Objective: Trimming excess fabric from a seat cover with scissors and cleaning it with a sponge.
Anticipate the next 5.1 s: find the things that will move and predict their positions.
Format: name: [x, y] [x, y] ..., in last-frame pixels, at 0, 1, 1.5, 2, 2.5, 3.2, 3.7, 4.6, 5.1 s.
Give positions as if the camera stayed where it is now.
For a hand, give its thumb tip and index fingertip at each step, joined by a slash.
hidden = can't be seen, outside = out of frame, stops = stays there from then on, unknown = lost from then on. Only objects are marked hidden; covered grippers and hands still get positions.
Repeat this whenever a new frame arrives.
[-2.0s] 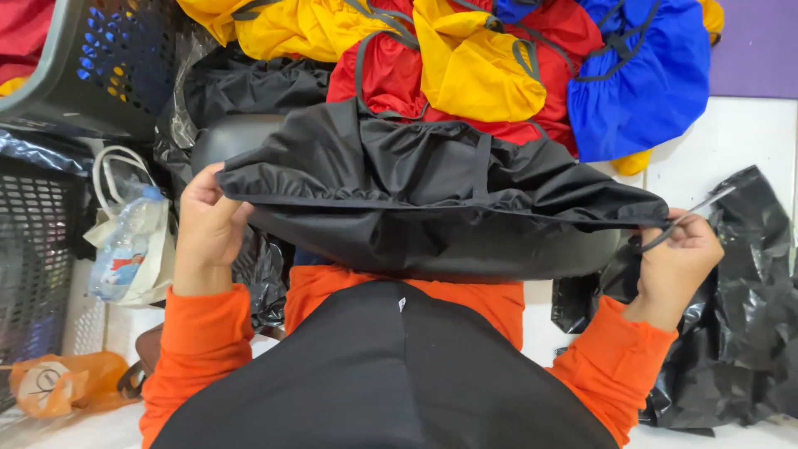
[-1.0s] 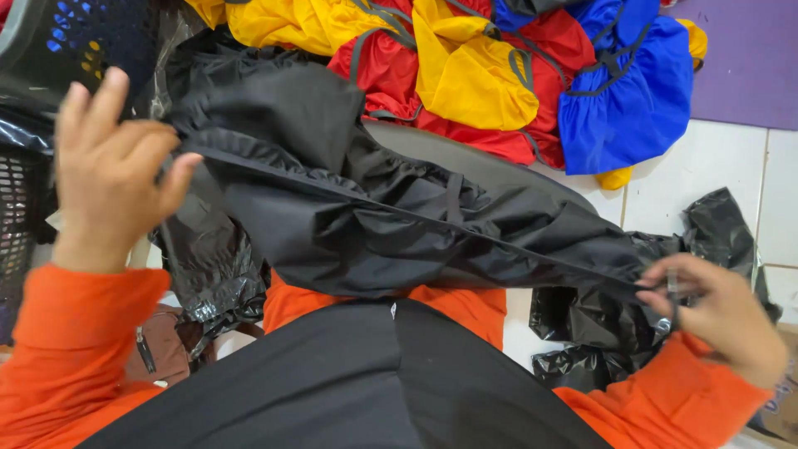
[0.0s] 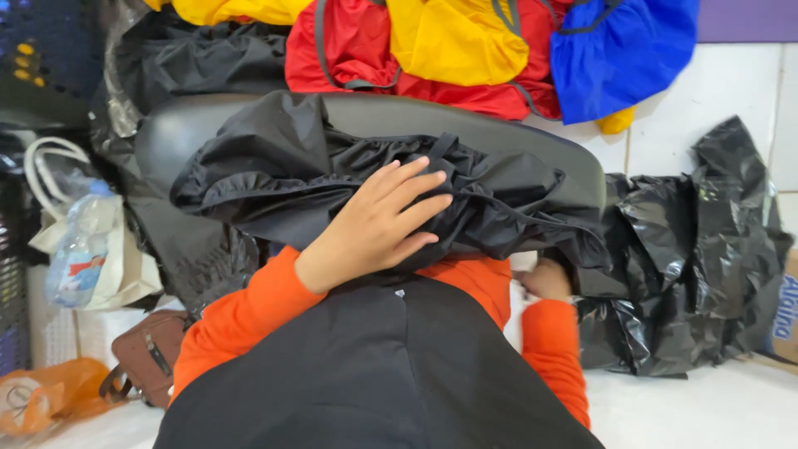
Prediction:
black fabric seat cover: [387, 193] [421, 202] [429, 211] [382, 237] [357, 219] [374, 155] [406, 147] [409, 160] [361, 196]
left hand: [439, 233]/[450, 196] [266, 186]/[238, 130] [314, 247]/[310, 195] [103, 157]/[115, 148] [31, 144]/[51, 139] [142, 235]/[142, 230] [410, 205]/[425, 178] [415, 223]/[419, 197] [377, 251]/[390, 232]
right hand: [520, 273]/[534, 271] [646, 230]/[644, 226] [561, 228]/[561, 207] [603, 251]/[597, 247] [667, 257]/[649, 227] [606, 257]/[606, 238] [600, 237]/[629, 202] [636, 238]/[641, 232] [682, 223]/[684, 212]

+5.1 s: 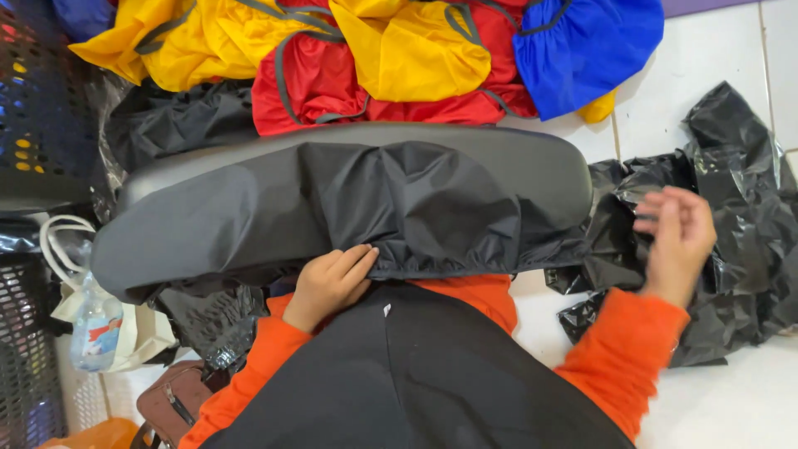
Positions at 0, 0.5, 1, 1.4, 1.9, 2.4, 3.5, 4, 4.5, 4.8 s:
black fabric seat cover: [343, 215] [352, 209] [352, 189] [349, 196] [335, 201] [336, 210] [343, 197] [302, 172] [348, 186] [338, 184]
yellow sponge: hidden hidden [666, 239] [408, 203] [506, 179] [564, 185] [365, 147] [295, 207] [243, 203] [245, 179]
left hand: [365, 267]/[374, 247] [382, 270]/[380, 243] [425, 239]/[452, 227] [425, 278]/[428, 236] [418, 283]/[435, 235] [418, 283]/[423, 234] [390, 249]/[382, 224] [286, 249]/[268, 222] [282, 262]/[277, 242] [284, 265]/[280, 244]
right hand: [669, 203]/[669, 192] [584, 202]/[591, 186] [668, 230]/[702, 237] [418, 205]/[394, 196] [517, 195]/[520, 158] [571, 191]/[572, 173] [387, 146]/[362, 129] [319, 204]/[276, 194] [258, 193]/[231, 183] [248, 172]/[234, 163]

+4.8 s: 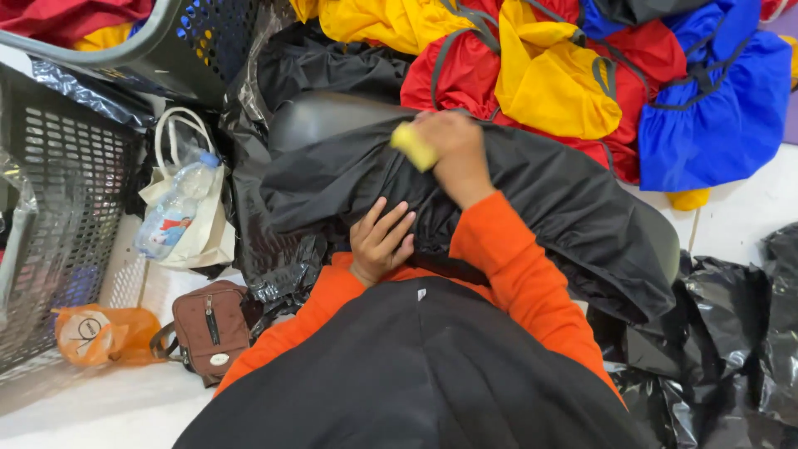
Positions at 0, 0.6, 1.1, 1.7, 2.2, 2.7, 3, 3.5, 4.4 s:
black fabric seat cover: [486, 181] [494, 179] [493, 196] [505, 200] [477, 206] [473, 201] [468, 196] [467, 197] [478, 200]
yellow sponge: [414, 146] [413, 137] [530, 214] [730, 281] [644, 236] [543, 190] [550, 195] [524, 143] [572, 247]
left hand: [413, 235]/[416, 215] [411, 228]/[413, 208] [475, 258]/[500, 241] [514, 279]/[538, 254] [512, 282]/[533, 254] [509, 281]/[529, 251] [508, 279]/[526, 248] [505, 278]/[523, 247] [512, 277]/[518, 249]
right hand: [419, 141]/[412, 128] [432, 116]/[449, 98] [538, 228]/[542, 199] [711, 295]/[746, 281] [643, 238]/[660, 248] [544, 196]/[560, 198] [539, 199]/[563, 193] [516, 145]/[536, 148] [570, 248]/[585, 256]

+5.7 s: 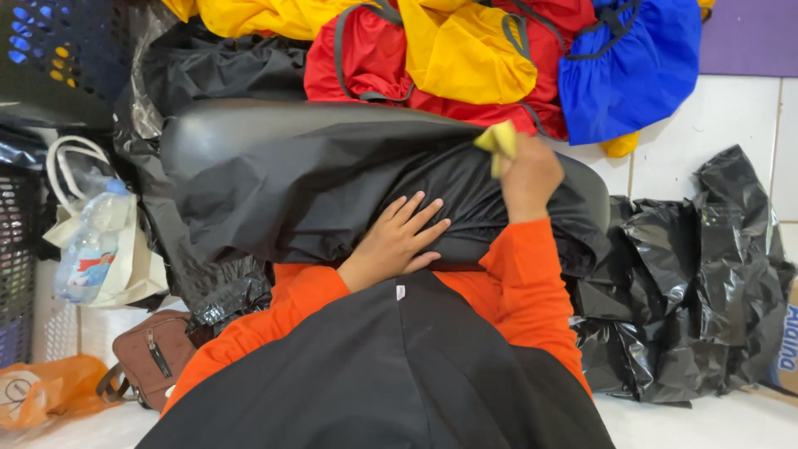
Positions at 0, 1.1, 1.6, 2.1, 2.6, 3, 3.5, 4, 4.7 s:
black fabric seat cover: [387, 187] [374, 151] [374, 147] [398, 153] [389, 164] [412, 169] [414, 170] [421, 169] [425, 181]
yellow sponge: [497, 143] [322, 175] [260, 174] [297, 166] [520, 99] [465, 170] [585, 175] [674, 211] [603, 231]
left hand: [439, 255]/[450, 219] [342, 198]/[272, 159] [348, 207]/[246, 191] [347, 205]/[269, 174] [356, 216]/[350, 199] [427, 231]/[446, 208] [442, 230]/[447, 210] [427, 229]/[440, 209] [294, 234]/[294, 207]
right hand: [501, 148]/[514, 145] [335, 178]/[337, 150] [266, 193]/[274, 161] [296, 185]/[319, 158] [505, 94]/[529, 91] [455, 173]/[475, 172] [579, 165]/[595, 179] [669, 213]/[678, 224] [592, 235]/[612, 232]

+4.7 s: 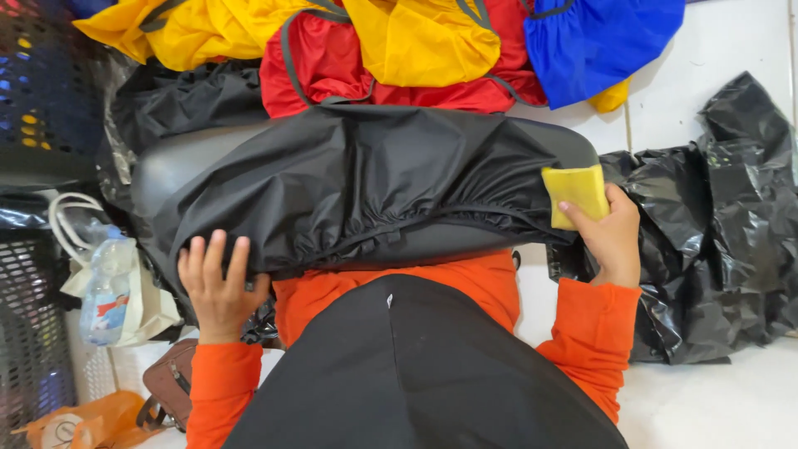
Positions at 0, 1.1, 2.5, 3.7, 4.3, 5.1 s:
black fabric seat cover: [374, 185] [357, 179] [313, 192] [309, 194] [294, 197] [340, 187]
yellow sponge: [575, 195] [644, 217] hidden hidden hidden hidden
left hand: [258, 264]/[249, 238] [391, 255]/[389, 213] [465, 257]/[480, 235] [199, 283]/[174, 255] [295, 229]/[258, 226] [373, 224]/[384, 196]
right hand: [564, 201]/[584, 194] [642, 220]/[642, 224] [429, 215]/[414, 205] [296, 271]/[273, 225] [322, 248]/[301, 233] [461, 211]/[470, 184]

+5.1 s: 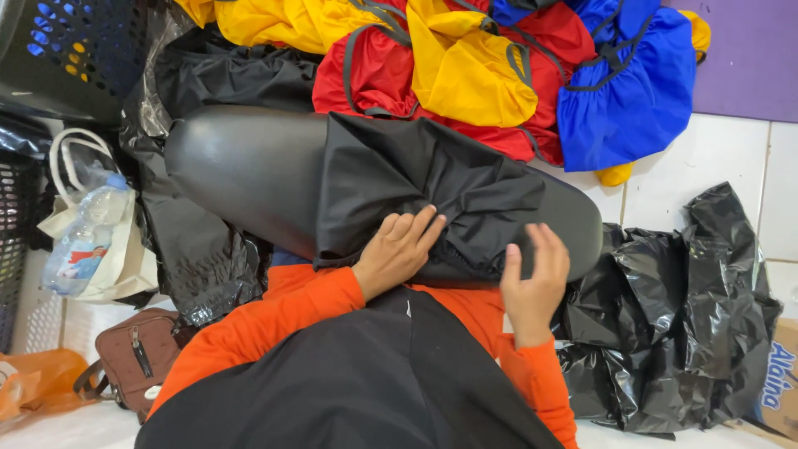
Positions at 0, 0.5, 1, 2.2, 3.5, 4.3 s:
black fabric seat cover: [426, 193] [428, 190] [417, 196] [435, 213] [418, 218] [431, 229]
left hand: [425, 237]/[444, 214] [436, 264]/[462, 233] [440, 288]/[434, 273] [413, 284]/[422, 257] [348, 203]/[339, 181] [367, 176]/[384, 172]
right hand: [511, 247]/[527, 225] [486, 243]/[541, 210] [420, 248]/[412, 213] [426, 257]/[423, 237] [481, 229]/[484, 260] [499, 170]/[504, 160]

